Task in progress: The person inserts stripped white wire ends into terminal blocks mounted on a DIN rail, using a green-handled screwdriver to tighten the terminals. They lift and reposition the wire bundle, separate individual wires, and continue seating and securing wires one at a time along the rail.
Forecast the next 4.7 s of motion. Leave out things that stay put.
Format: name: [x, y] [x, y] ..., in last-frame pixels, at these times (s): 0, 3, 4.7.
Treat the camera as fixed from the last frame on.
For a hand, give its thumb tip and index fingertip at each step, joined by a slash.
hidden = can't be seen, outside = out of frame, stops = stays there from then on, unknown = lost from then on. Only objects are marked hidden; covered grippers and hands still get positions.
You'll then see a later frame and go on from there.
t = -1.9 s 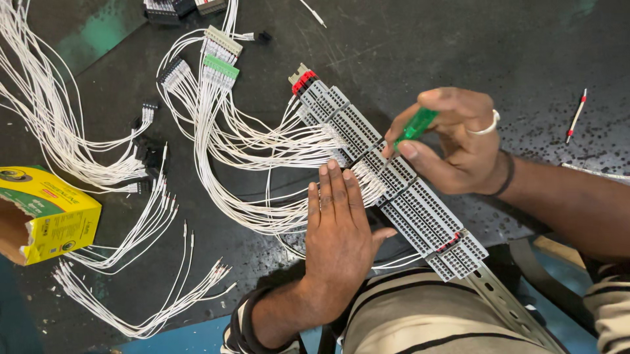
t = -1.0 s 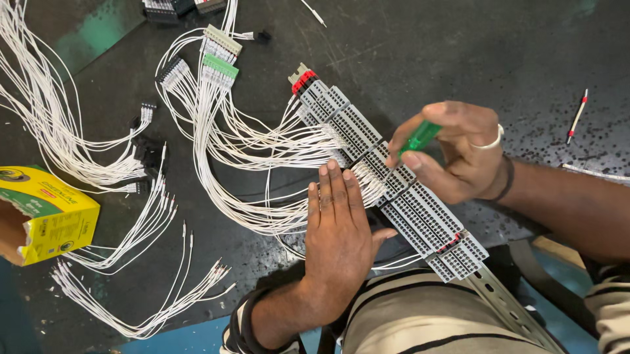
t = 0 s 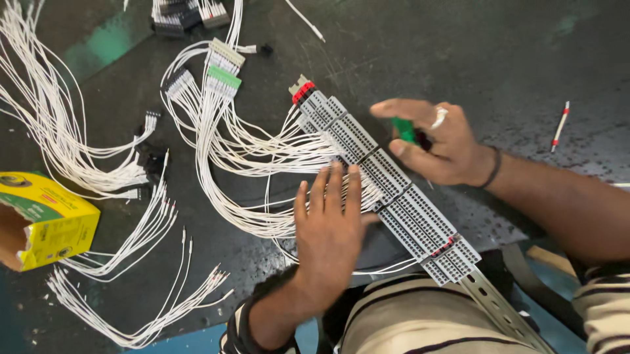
green-handled screwdriver: [411, 141] [416, 106] [416, 106]
white wire bundle with green connector: hidden outside [257, 123]
left hand: [372, 214]/[350, 168] [309, 172]/[309, 163] [229, 197]/[226, 167]
right hand: [394, 142]/[381, 107] outside unknown

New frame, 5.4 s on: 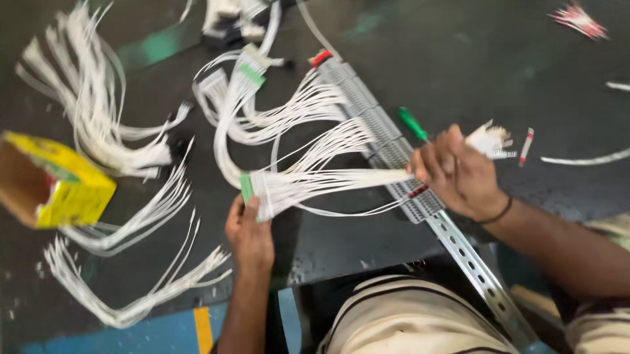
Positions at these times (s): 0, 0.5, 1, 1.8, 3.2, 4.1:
white wire bundle with green connector: [340, 180] [374, 194] [380, 208] [376, 209] [370, 211] [368, 210]
left hand: [252, 200]/[251, 189] [352, 159]/[356, 145] [339, 161]/[335, 137] [342, 160]/[332, 138] [350, 167]/[330, 139] [357, 171]/[334, 137]
right hand: [457, 134]/[451, 169] [373, 132]/[356, 124] [385, 138]/[368, 129] [377, 138]/[360, 127] [371, 142]/[354, 132] [370, 149]/[354, 137]

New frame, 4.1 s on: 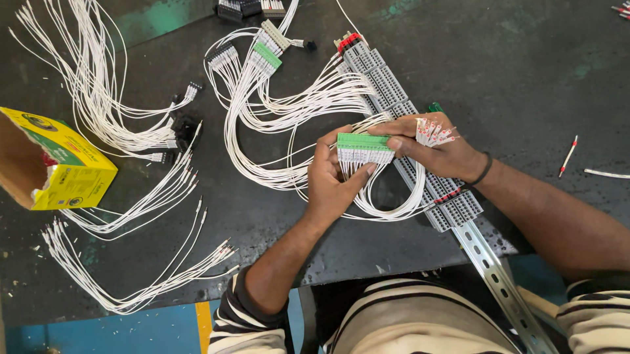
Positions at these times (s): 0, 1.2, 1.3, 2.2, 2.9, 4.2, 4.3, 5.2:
green-handled screwdriver: [436, 109] [436, 109] [436, 109] [436, 109] [436, 109] [436, 109] [436, 109] [441, 132]
white wire bundle with green connector: [382, 208] [381, 206] [381, 203] [296, 198] [300, 199] [298, 205] [298, 205] [294, 195]
left hand: [373, 166]/[350, 128] [365, 164]/[327, 123] [343, 158]/[303, 125] [366, 175]/[361, 168] [382, 171]/[396, 155] [379, 170]/[379, 165] [380, 171]/[372, 169] [372, 153]/[364, 153]
right hand: [389, 144]/[372, 130] [392, 143]/[375, 127] [394, 141]/[377, 125] [424, 196]/[385, 106] [396, 188]/[356, 149] [399, 165]/[400, 154] [399, 166]/[401, 155] [435, 146]/[431, 102]

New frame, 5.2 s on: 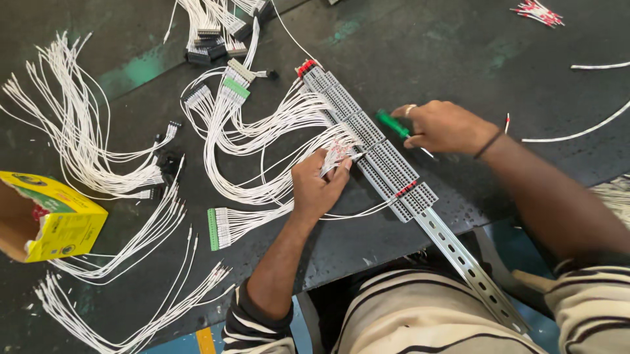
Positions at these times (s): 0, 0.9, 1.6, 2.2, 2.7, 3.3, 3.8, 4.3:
green-handled screwdriver: [404, 132] [384, 90] [374, 131] [372, 134] [367, 140] [367, 140] [381, 133] [368, 138]
left hand: [347, 161]/[339, 163] [342, 173]/[336, 173] [354, 177]/[340, 180] [352, 181]/[342, 177] [353, 187]/[345, 181] [354, 191]/[347, 185] stops
right hand: [403, 147]/[392, 109] [372, 98]/[377, 55] [378, 149]/[379, 100] [377, 153]/[371, 110] [372, 158]/[363, 121] [371, 159]/[360, 123] [382, 150]/[372, 110] [376, 160]/[358, 127]

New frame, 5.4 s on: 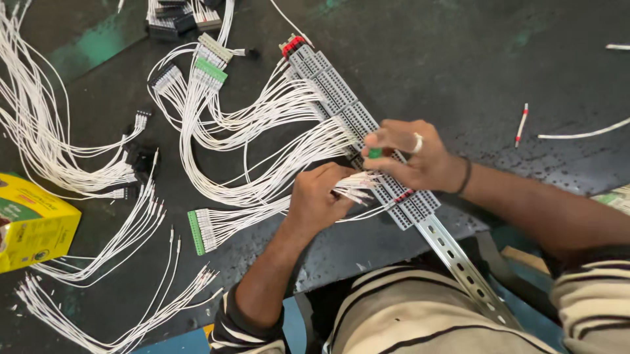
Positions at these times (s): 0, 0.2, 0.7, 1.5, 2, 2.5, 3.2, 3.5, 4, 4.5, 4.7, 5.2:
green-handled screwdriver: [374, 153] [370, 163] [365, 155] [388, 103] [380, 135] [374, 136] [363, 135] [361, 137] [371, 159] [372, 123] [380, 140] [382, 133]
white wire bundle with green connector: [274, 207] [276, 204] [277, 194] [262, 209] [265, 207] [265, 204] [266, 207] [267, 208] [274, 203] [262, 208] stops
left hand: [353, 192]/[353, 176] [358, 190]/[356, 172] [372, 174]/[358, 159] [330, 169]/[337, 159] [344, 170]/[343, 158] [333, 165]/[338, 153] [352, 185]/[347, 172] [352, 182]/[349, 167] [359, 181]/[359, 164] [324, 171]/[328, 154] [342, 174]/[343, 163] [337, 167]/[338, 154]
right hand: [364, 183]/[362, 172] [368, 171]/[362, 155] [365, 167]/[354, 149] [385, 112]/[378, 113] [370, 162]/[368, 151] [366, 156]/[357, 150] [368, 149]/[353, 109] [365, 154]/[346, 111] [369, 167]/[365, 147] [373, 133]/[365, 134] [377, 163]/[369, 152] [367, 159]/[367, 147]

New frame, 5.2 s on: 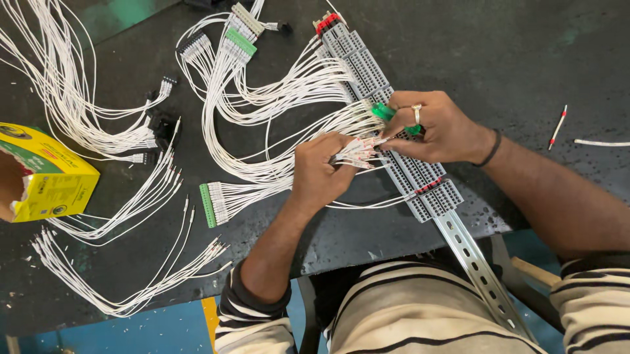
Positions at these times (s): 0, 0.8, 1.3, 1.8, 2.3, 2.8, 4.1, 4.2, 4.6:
green-handled screwdriver: [406, 125] [389, 140] [390, 139] [398, 160] [463, 70] [402, 137] [398, 142] [382, 153] [382, 151]
left hand: [355, 155]/[358, 142] [371, 196]/[369, 174] [372, 189]/[378, 166] [387, 186]/[384, 167] [364, 164]/[369, 149] [362, 167]/[365, 154] [372, 181]/[376, 161] [372, 180]/[376, 160] [373, 163]/[374, 148]
right hand: [387, 150]/[388, 138] [389, 159]/[375, 117] [391, 157]/[378, 121] [403, 168]/[399, 150] [440, 91]/[446, 78] [392, 162]/[392, 149] [381, 174]/[378, 156] [387, 159]/[385, 140] [379, 159]/[372, 134]

